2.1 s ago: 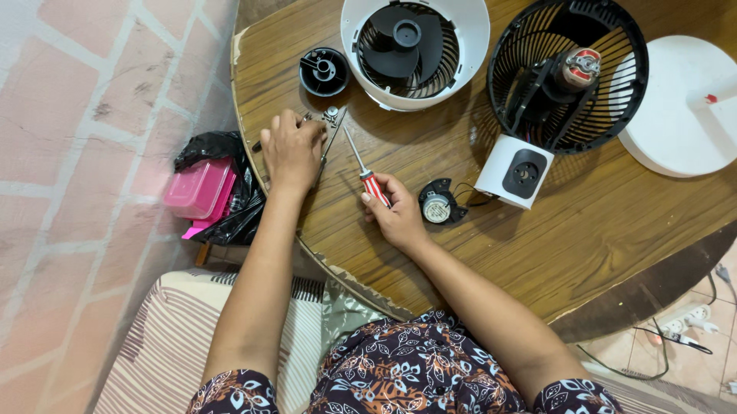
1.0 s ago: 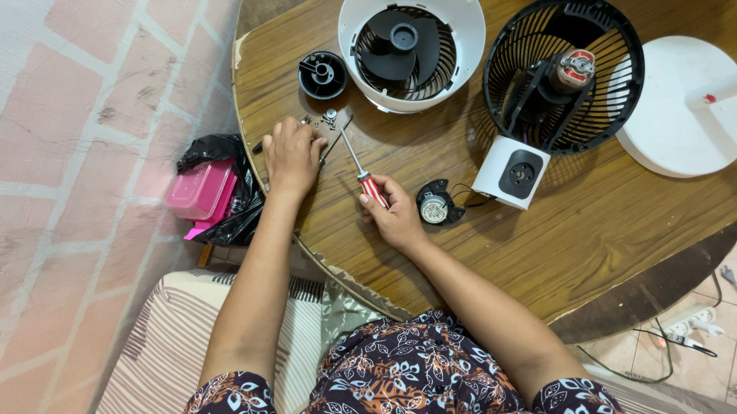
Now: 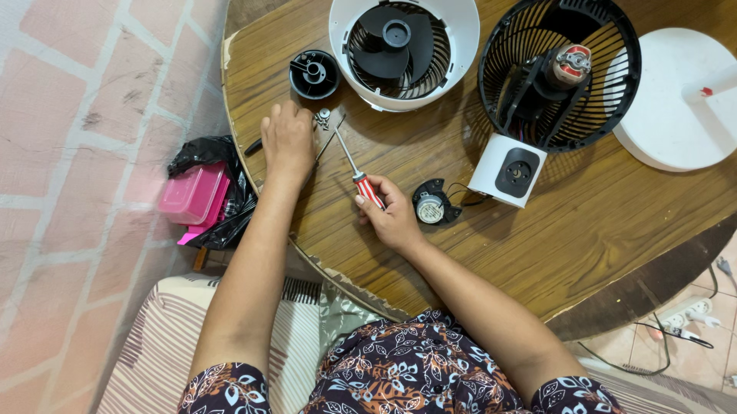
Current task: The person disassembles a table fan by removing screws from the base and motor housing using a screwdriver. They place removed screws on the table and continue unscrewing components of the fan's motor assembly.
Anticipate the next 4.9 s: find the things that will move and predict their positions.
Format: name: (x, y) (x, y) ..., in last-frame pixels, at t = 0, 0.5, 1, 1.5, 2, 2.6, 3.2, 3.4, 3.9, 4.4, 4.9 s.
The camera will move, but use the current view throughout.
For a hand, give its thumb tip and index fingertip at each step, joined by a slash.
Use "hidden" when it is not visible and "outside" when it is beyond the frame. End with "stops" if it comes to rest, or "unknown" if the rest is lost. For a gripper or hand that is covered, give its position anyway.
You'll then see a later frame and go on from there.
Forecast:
red and white striped screwdriver: (360, 179) (360, 178) (387, 173) (398, 166) (397, 165) (400, 163) (356, 149) (356, 148) (348, 154) stops
small metal screws: hidden hidden (345, 159) (366, 183) (358, 176) (344, 178) hidden hidden hidden hidden hidden
left hand: (307, 132)/(308, 125) (307, 125)/(310, 122) (339, 164)/(345, 164) (360, 187)/(369, 185) (354, 182)/(357, 173) (340, 181)/(344, 174) (330, 181)/(336, 174) (328, 181)/(336, 174) (328, 180)/(330, 174) stops
right hand: (359, 199)/(360, 181) (359, 199)/(360, 181) (370, 191)/(376, 178) (374, 182)/(380, 173) (372, 184)/(378, 171) (376, 179)/(381, 166) (360, 166)/(365, 154) (359, 163)/(363, 148) (351, 168)/(355, 156) (355, 172)/(353, 156) (355, 172)/(357, 159)

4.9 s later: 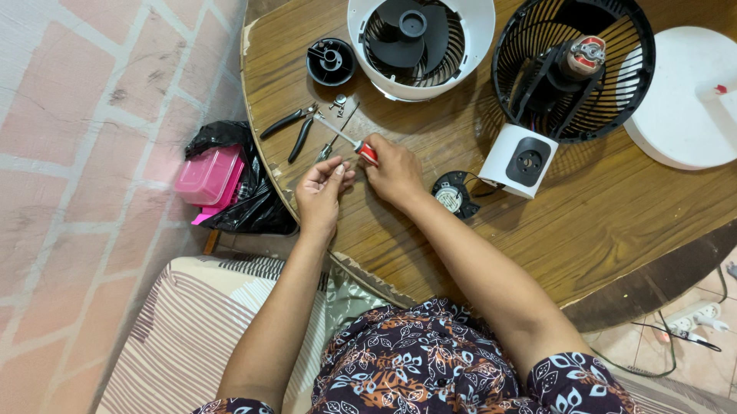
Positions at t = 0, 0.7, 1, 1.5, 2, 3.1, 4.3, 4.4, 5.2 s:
red and white striped screwdriver: (360, 147) (424, 154) (432, 156) (434, 160) (432, 161) (416, 165) (396, 169) (390, 172) (406, 186)
small metal screws: hidden (391, 178) (397, 182) (396, 185) (394, 186) (381, 178) (374, 183) (366, 181) (288, 143)
left hand: (339, 168)/(341, 160) (382, 180)/(383, 170) (385, 181)/(385, 172) (385, 185)/(388, 175) (384, 188)/(389, 174) (373, 177)/(377, 170) (366, 180)/(372, 183) (360, 179)/(365, 180) (280, 144)/(278, 142)
right hand: (366, 163)/(368, 150) (402, 171)/(411, 160) (406, 175)/(417, 164) (403, 181)/(415, 168) (403, 182)/(414, 168) (389, 180)/(401, 172) (377, 182)/(384, 176) (373, 184)/(378, 178) (391, 207)/(393, 191)

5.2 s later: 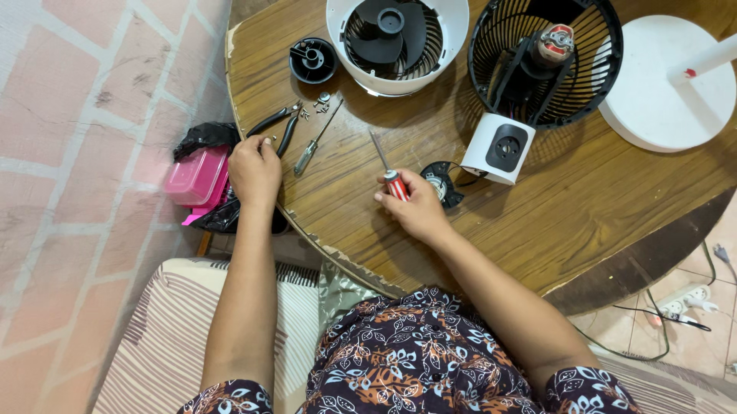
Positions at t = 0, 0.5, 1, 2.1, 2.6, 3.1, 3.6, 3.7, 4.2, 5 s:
red and white striped screwdriver: (391, 176) (469, 188) (476, 206) (462, 203) (461, 199) (460, 199) (460, 200) (454, 200) stops
small round motor on black bracket: (439, 186) (439, 186) (436, 177) (419, 154) (419, 153) (420, 155) stops
left hand: (266, 140)/(265, 138) (384, 172)/(380, 161) (429, 190)/(409, 144) (406, 162)/(395, 131) (411, 163)/(401, 141) (413, 169)/(404, 147) (416, 175)/(406, 151) stops
right hand: (377, 197)/(379, 182) (453, 204)/(456, 192) (472, 223)/(475, 205) (468, 223)/(467, 201) (466, 218)/(467, 198) (463, 217)/(464, 198) (461, 216)/(465, 198) (458, 219)/(456, 208) (455, 213)/(446, 204) (472, 204)/(456, 186)

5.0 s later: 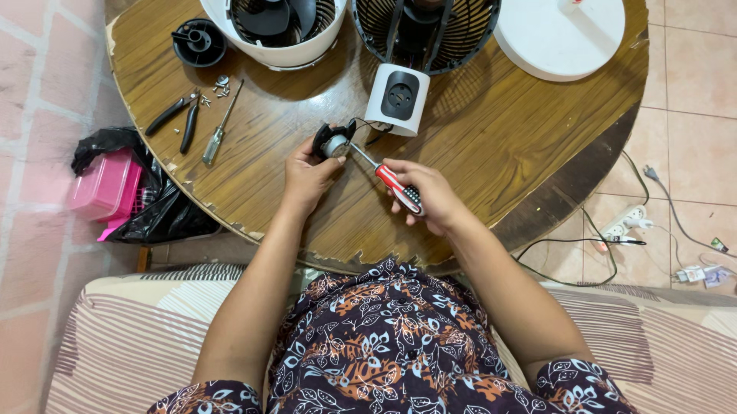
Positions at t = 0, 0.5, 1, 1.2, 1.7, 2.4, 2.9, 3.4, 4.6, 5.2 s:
left hand: (343, 161)/(335, 130) (343, 161)/(334, 128) (344, 161)/(335, 128) (343, 161)/(334, 128) (344, 161)/(325, 127) (344, 153)/(337, 148) (345, 154)/(339, 149) (334, 149)/(339, 141) (324, 156)/(331, 138) (340, 154)/(331, 140)
right hand: (403, 176)/(387, 162) (400, 199)/(391, 169) (405, 180)/(390, 183) (398, 187)/(395, 164) (410, 178)/(392, 174) (401, 196)/(396, 170) (401, 191)/(392, 177) (412, 183)/(396, 182) (406, 191)/(396, 174) (402, 189)/(393, 177)

